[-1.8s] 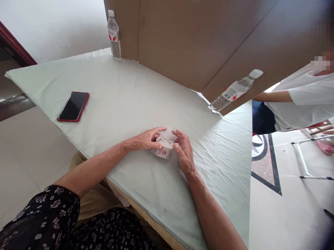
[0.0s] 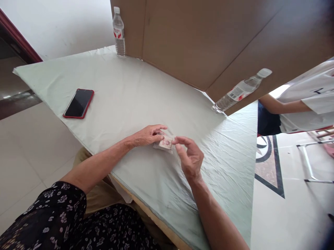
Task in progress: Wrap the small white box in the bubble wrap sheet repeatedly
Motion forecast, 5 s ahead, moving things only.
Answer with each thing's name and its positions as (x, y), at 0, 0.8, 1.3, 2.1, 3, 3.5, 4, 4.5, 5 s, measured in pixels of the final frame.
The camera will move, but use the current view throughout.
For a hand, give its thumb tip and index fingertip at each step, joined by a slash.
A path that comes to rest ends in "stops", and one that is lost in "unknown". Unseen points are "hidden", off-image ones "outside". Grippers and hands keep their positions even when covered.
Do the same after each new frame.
small white box with red logo: (166, 143) (165, 143) (165, 141) (164, 142) (163, 140) (162, 139) (160, 140) (158, 144) (158, 144)
left hand: (166, 138)/(168, 128) (160, 138)/(165, 125) (157, 141)/(165, 123) (155, 145)/(166, 126) (157, 145)/(169, 126) (158, 144)/(170, 125) (161, 140)/(166, 119) (160, 133)/(164, 129) (157, 130)/(163, 126)
right hand: (175, 144)/(175, 138) (162, 150)/(171, 132) (162, 149)/(169, 133) (180, 143)/(184, 133) (170, 140)/(167, 139) (170, 132)/(168, 134) (176, 115)/(173, 117) (181, 109)/(180, 111) (174, 130)/(174, 135)

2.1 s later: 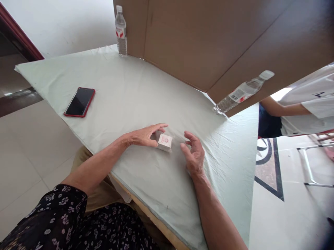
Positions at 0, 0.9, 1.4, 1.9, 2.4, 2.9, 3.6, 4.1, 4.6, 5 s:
small white box with red logo: (165, 142) (164, 141) (163, 139) (161, 140) (159, 145) stops
bubble wrap sheet: (165, 140) (165, 139) (165, 138) (165, 136) (164, 138) (165, 136) (166, 132) (166, 128) stops
left hand: (156, 145)/(167, 126) (158, 145)/(170, 126) (159, 144)/(171, 125) (162, 140)/(167, 119) (161, 133)/(165, 129) (158, 130)/(164, 126) (161, 133)/(155, 132) (143, 123)/(143, 125) (148, 116)/(149, 114) (158, 127)/(161, 118)
right hand: (181, 144)/(185, 133) (171, 141)/(168, 139) (171, 132)/(169, 135) (177, 116)/(175, 118) (183, 110)/(181, 112) (175, 130)/(175, 135) (175, 127)/(175, 131) (184, 128)/(184, 131) (189, 126)/(191, 124) (181, 134)/(172, 138)

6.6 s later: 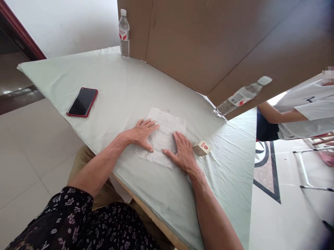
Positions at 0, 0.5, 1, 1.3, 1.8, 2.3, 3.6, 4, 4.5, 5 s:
small white box with red logo: (201, 149) (201, 149) (201, 149) (201, 149) (201, 149) (201, 149) (174, 137) (168, 139) stops
left hand: (153, 152)/(159, 126) (151, 130)/(156, 120) (150, 126)/(155, 121) (149, 126)/(155, 122) (150, 128)/(156, 123) (148, 139)/(158, 122) (155, 145)/(164, 127) (155, 145)/(164, 128) (157, 138)/(167, 126) (159, 141)/(170, 132)
right hand: (164, 150)/(172, 133) (164, 147)/(173, 133) (165, 147)/(173, 133) (165, 146)/(173, 133) (164, 147)/(172, 133) (170, 144)/(174, 133) (175, 142)/(176, 132) (169, 143)/(169, 133) stops

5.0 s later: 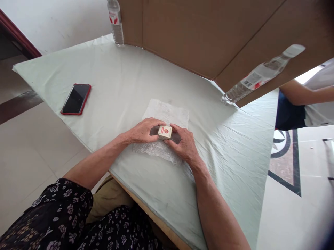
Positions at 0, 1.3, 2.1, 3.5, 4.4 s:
small white box with red logo: (164, 133) (163, 132) (163, 136) (163, 137) (160, 138)
bubble wrap sheet: (163, 131) (165, 122) (165, 125) (166, 127) (163, 124)
left hand: (156, 136)/(167, 126) (162, 129)/(158, 133) (162, 130)/(158, 133) (160, 131)/(160, 128) (141, 128)/(143, 122)
right hand: (166, 138)/(169, 125) (167, 130)/(169, 134) (168, 130)/(168, 133) (179, 129)/(178, 128) (159, 139)/(156, 134)

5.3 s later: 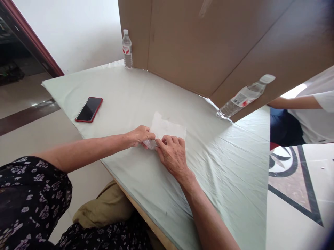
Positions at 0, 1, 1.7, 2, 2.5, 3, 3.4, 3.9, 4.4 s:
small white box with red logo: (161, 145) (167, 146) stops
bubble wrap sheet: (165, 132) (172, 137) (174, 138) (173, 138) (169, 135) (167, 134) (167, 137) stops
left hand: (154, 139)/(153, 137) (161, 142)/(163, 142) (162, 146)/(165, 145) (162, 146)/(165, 146) (162, 147)/(167, 143) (163, 146)/(168, 138) (163, 146)/(167, 140) (164, 147)/(172, 133) (163, 147)/(170, 143)
right hand: (158, 146)/(158, 144) (178, 143)/(176, 141) (173, 144)/(186, 135) (172, 142)/(184, 133) (170, 142)/(175, 133) (172, 147)/(170, 132) (178, 139)/(179, 132) (175, 139)/(174, 130) (175, 133)/(180, 128)

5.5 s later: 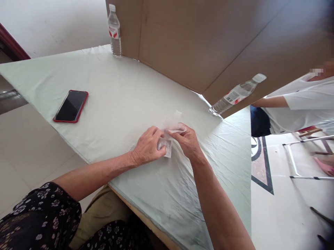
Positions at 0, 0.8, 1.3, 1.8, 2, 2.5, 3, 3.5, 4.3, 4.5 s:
bubble wrap sheet: (169, 137) (166, 147) (164, 145) (165, 143) (165, 143) (165, 144) (165, 145) (166, 144) (164, 146) (165, 148)
left hand: (161, 145)/(163, 139) (154, 151)/(166, 141) (165, 149)/(165, 142) (167, 149)/(168, 132) (166, 150)/(168, 132) (165, 150)/(166, 130) (165, 150)/(167, 131) (164, 148)/(167, 130) (164, 145)/(165, 131) (164, 148)/(169, 135)
right hand: (169, 131)/(170, 132) (168, 150)/(165, 144) (169, 138)/(166, 143) (171, 143)/(168, 138) (170, 143)/(164, 140) (174, 143)/(169, 139) (170, 143)/(163, 144) (176, 140)/(177, 132) (173, 141)/(174, 132) (173, 138)/(174, 131)

